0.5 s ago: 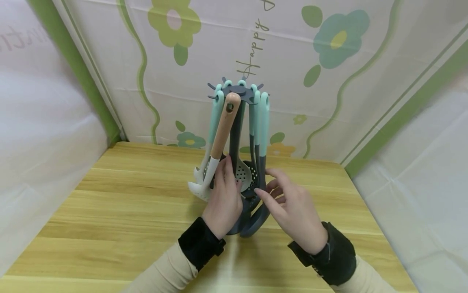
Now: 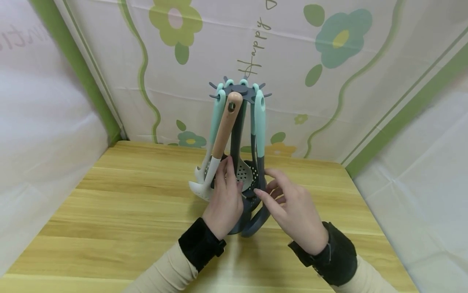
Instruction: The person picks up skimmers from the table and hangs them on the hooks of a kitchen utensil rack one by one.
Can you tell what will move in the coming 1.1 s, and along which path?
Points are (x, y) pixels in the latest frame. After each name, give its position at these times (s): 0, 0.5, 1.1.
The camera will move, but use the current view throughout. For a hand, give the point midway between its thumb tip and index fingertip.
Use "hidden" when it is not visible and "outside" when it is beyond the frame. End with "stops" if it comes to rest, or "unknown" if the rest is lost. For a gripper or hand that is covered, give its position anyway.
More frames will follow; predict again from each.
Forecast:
dark gray ladle with mint green handle: (261, 161) (258, 160) (249, 158)
right hand: (260, 184) (257, 184) (246, 181)

